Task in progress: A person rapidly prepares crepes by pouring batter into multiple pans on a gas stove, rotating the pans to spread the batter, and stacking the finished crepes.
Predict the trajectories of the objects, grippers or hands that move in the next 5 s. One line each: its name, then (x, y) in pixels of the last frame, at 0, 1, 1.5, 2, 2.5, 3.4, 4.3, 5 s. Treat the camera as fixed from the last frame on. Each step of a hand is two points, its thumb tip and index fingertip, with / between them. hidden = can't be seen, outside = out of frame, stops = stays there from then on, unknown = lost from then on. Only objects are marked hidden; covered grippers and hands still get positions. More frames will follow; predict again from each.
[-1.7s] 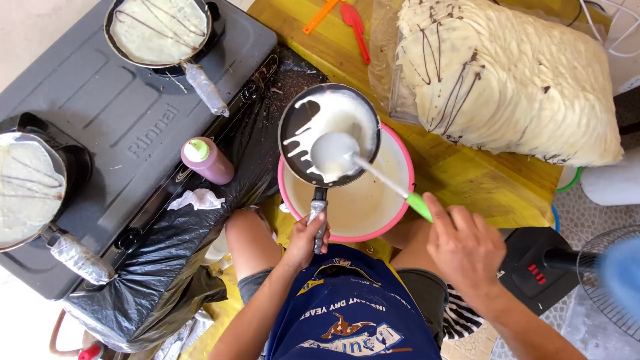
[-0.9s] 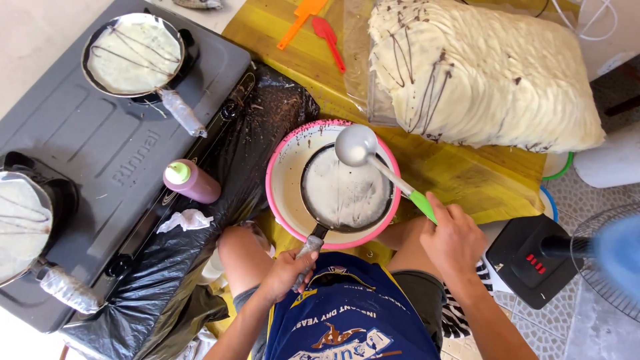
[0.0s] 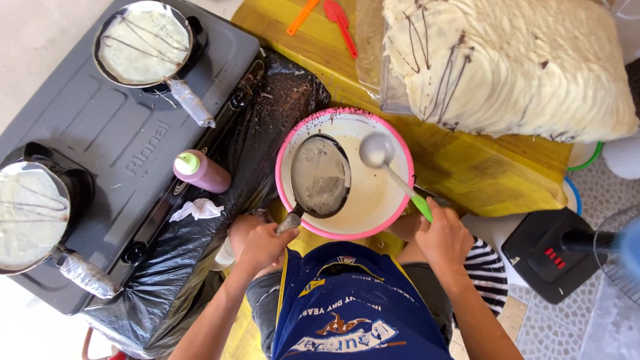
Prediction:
small frying pan with wrapped handle: (321, 177) (343, 176) (318, 170) (290, 134) (145, 46) stops
small frying pan with wrapped handle: (144, 44) (144, 44) (144, 44) (138, 36) (304, 28) (433, 30) (242, 83) (166, 216)
metal ladle with green handle: (398, 180) (380, 218) (371, 215) (375, 217) stops
sauce squeeze bottle with green cap: (202, 171) (202, 171) (202, 171) (202, 171) (202, 171) (202, 171) (202, 171) (233, 173)
left hand: (297, 229)/(282, 246) (295, 229)/(277, 237) (280, 221)/(273, 229) (293, 201)/(290, 219) (195, 92)/(210, 103) (261, 185)/(302, 195) (324, 196)/(305, 164) (213, 298)/(215, 322)
right hand: (425, 217)/(429, 198) (394, 233)/(391, 224) (378, 190)/(383, 175) (167, 79)/(169, 91) (363, 102)/(368, 112) (482, 95)/(481, 62) (327, 166)/(316, 197) (217, 185)/(235, 149)

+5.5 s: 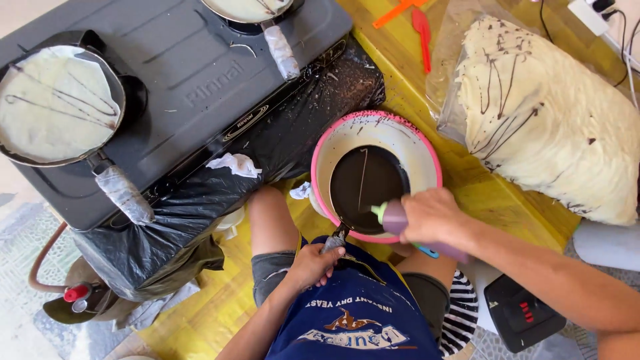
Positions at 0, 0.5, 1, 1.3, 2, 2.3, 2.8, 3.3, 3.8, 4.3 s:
small frying pan with wrapped handle: (369, 189) (317, 153) (239, 152) (348, 175) (365, 168) (360, 150) (366, 150) (398, 179) (406, 186) (420, 180)
metal ladle with green handle: (420, 247) (420, 247) (402, 235) (394, 230) (428, 205) (428, 182) (441, 170) (437, 188) (454, 188) (469, 175)
sauce squeeze bottle with green cap: (418, 226) (403, 152) (290, 108) stops
left hand: (343, 249)/(335, 264) (306, 239)/(297, 257) (269, 265)/(264, 272) (315, 246)/(297, 257) (330, 209)/(314, 223) (332, 197)/(325, 215) (341, 222)/(344, 237) (364, 207)/(354, 226) (360, 232)/(352, 247) (379, 254)/(369, 260)
right hand: (402, 243)/(410, 215) (387, 152)/(409, 134) (306, 146)/(324, 111) (422, 239)/(430, 248) (478, 246)/(468, 228) (470, 228)/(467, 207) (494, 222)/(489, 201) (472, 240)/(472, 214) (476, 237)/(483, 218) (499, 242)/(510, 207)

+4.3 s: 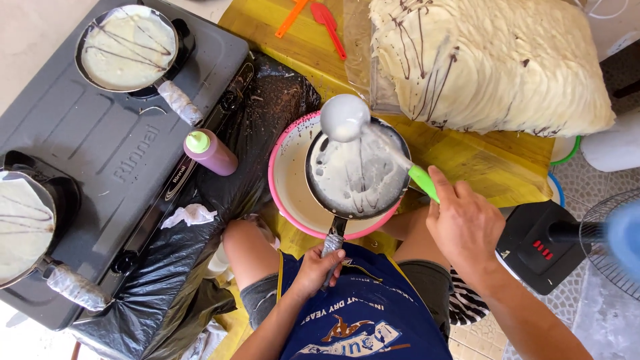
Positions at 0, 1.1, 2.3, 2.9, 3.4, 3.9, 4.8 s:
small frying pan with wrapped handle: (358, 167) (334, 161) (336, 185) (73, 191) (6, 219) (12, 222) (12, 222)
small frying pan with wrapped handle: (16, 228) (16, 228) (16, 228) outside (286, 137) (429, 30) (217, 106)
metal ladle with green handle: (388, 150) (420, 174) (375, 218) stops
left hand: (344, 252)/(338, 260) (307, 222)/(298, 232) (289, 223)/(285, 230) (124, 266)/(141, 279) (35, 289)/(92, 266) (197, 287)/(236, 288) (309, 213)/(295, 185)
right hand: (440, 203)/(434, 168) (458, 218)/(464, 195) (148, 261)/(163, 254) (66, 216)/(50, 230) (369, 204)/(337, 195) (472, 108)/(479, 70) (311, 177)/(289, 203)

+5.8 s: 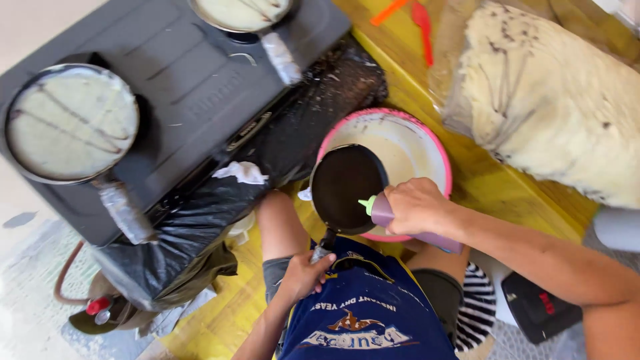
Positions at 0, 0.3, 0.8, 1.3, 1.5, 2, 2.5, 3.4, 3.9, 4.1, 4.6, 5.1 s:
small frying pan with wrapped handle: (349, 189) (391, 197) (342, 166) (165, 189) (291, 169) (364, 168) (385, 167) (400, 140) (423, 190) (428, 186) (406, 187) (408, 179)
metal ladle with green handle: (416, 231) (416, 231) (416, 231) (416, 231) (421, 225) (435, 211) (441, 195) (449, 189) (439, 190) (460, 188) (464, 192) (405, 229)
sauce squeeze bottle with green cap: (410, 220) (440, 237) (426, 166) (264, 137) stops
left hand: (334, 255)/(321, 271) (368, 260)/(357, 272) (329, 252)/(324, 265) (253, 283)/(251, 282) (301, 272)/(291, 275) (327, 225)/(306, 233) (347, 207)/(340, 227) (373, 209)/(374, 228) (384, 230)/(369, 246) (379, 236)/(366, 252) (362, 236)/(348, 246) (340, 225)/(325, 228)
right hand: (389, 229)/(395, 204) (424, 246)/(426, 220) (402, 159)/(424, 142) (265, 170)/(292, 114) (378, 210)/(383, 199) (463, 231)/(465, 229) (475, 232)/(474, 216) (498, 238)/(493, 220) (467, 232)/(473, 215) (488, 235)/(496, 219) (493, 233)/(498, 218) (418, 241)/(416, 240)

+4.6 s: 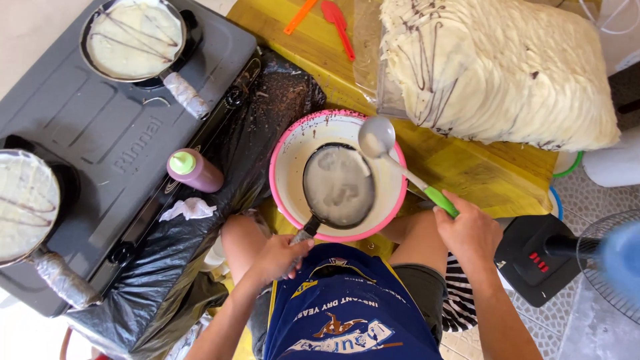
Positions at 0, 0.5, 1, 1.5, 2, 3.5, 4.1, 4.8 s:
small frying pan with wrapped handle: (133, 39) (133, 39) (133, 39) (135, 38) outside (436, 5) (282, 71) (279, 121)
small frying pan with wrapped handle: (338, 186) (334, 179) (321, 175) (301, 173) (144, 34) (139, 46) stops
metal ladle with green handle: (408, 174) (375, 220) (368, 220) (372, 222) stops
thin crepe with chocolate zigzag: (133, 39) (133, 39) (133, 39) (135, 38) outside (432, 53) (432, 53) (434, 58)
left hand: (313, 243)/(304, 256) (288, 237)/(272, 244) (285, 223)/(276, 233) (305, 231)/(302, 247) (193, 83)/(209, 96) (299, 196)/(317, 204) (338, 183)/(335, 167) (301, 227)/(298, 218)
right hand: (439, 210)/(443, 193) (386, 231)/(386, 229) (380, 203)/(385, 188) (173, 75)/(171, 100) (357, 97)/(331, 92) (494, 93)/(486, 63) (343, 154)/(327, 190) (445, 88)/(443, 96)

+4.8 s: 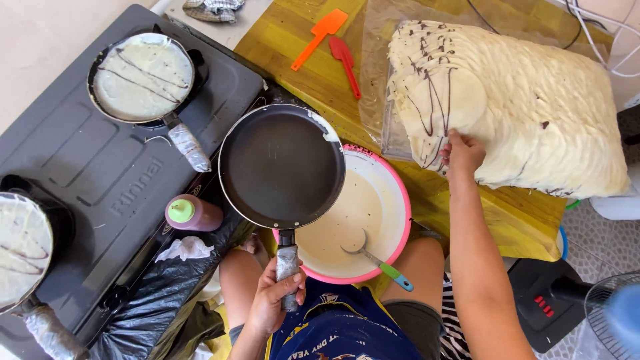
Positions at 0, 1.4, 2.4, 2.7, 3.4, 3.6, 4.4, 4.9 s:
small frying pan with wrapped handle: (282, 166) (305, 253) (37, 306) (217, 240) (312, 218) (324, 219) (312, 194) (347, 222)
metal ladle with green handle: (377, 261) (377, 261) (377, 261) (377, 261) (397, 246) (387, 246) (377, 227) (372, 233)
sauce squeeze bottle with green cap: (194, 213) (343, 240) (189, 211) (191, 212) stops
left hand: (301, 278)/(298, 266) (297, 313)/(288, 333) outside (246, 346)/(246, 345) (284, 273)/(263, 278) (297, 266)/(285, 282) (308, 271)/(312, 280) (321, 260)/(317, 280)
right hand: (452, 130)/(450, 138) (345, 258)/(345, 226) (182, 234)/(193, 192) (313, 244)/(319, 226) (448, 273)/(440, 253) (445, 278)/(433, 256) (444, 261)/(424, 242) (419, 270)/(413, 248)

